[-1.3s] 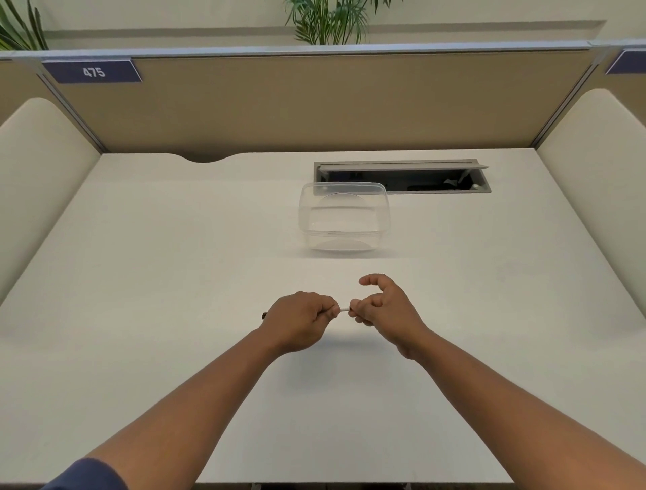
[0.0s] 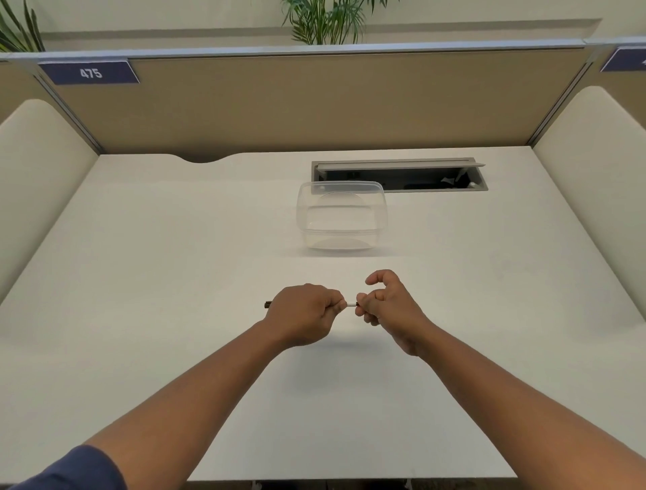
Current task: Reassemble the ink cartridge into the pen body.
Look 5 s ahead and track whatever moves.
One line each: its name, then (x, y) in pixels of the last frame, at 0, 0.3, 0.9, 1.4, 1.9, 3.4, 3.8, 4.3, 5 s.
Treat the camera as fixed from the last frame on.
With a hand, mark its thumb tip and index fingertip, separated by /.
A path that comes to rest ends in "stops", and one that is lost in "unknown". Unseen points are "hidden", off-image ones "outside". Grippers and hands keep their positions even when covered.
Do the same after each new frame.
white pen with black cap: (325, 305) (329, 306) (332, 309) (331, 307) (334, 309) (330, 316) (331, 313) (336, 313) (345, 304)
left hand: (340, 300)/(329, 316) (338, 300)/(335, 321) (342, 303)/(338, 324) (341, 299)/(338, 322) (344, 301)/(342, 324) (341, 311)/(336, 326) (342, 306)/(339, 328) (344, 310)/(340, 327) (338, 305)/(339, 310)
right hand: (359, 297)/(366, 284) (355, 304)/(360, 275) (360, 305)/(375, 286) (361, 304)/(365, 285) (364, 303)/(375, 291) (363, 315)/(359, 325) (361, 309)/(356, 311) (366, 312)/(361, 320) (373, 304)/(373, 305)

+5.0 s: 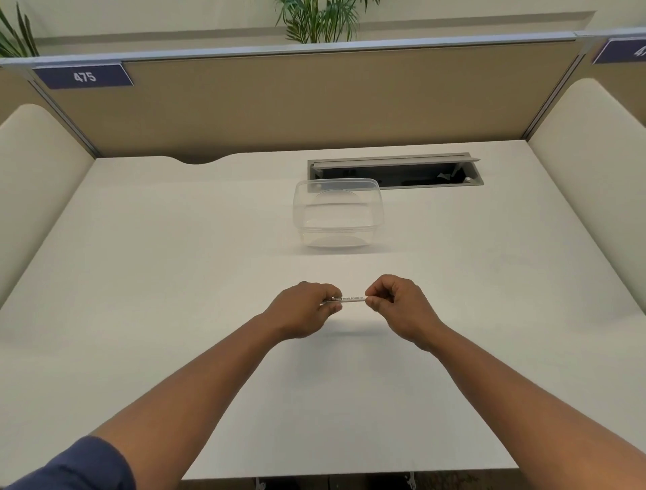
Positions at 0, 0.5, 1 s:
left hand: (336, 301)/(336, 306) (305, 291)/(315, 288) (306, 300)/(316, 297)
right hand: (370, 299)/(370, 300) (379, 291)/(379, 288) (379, 298)/(373, 295)

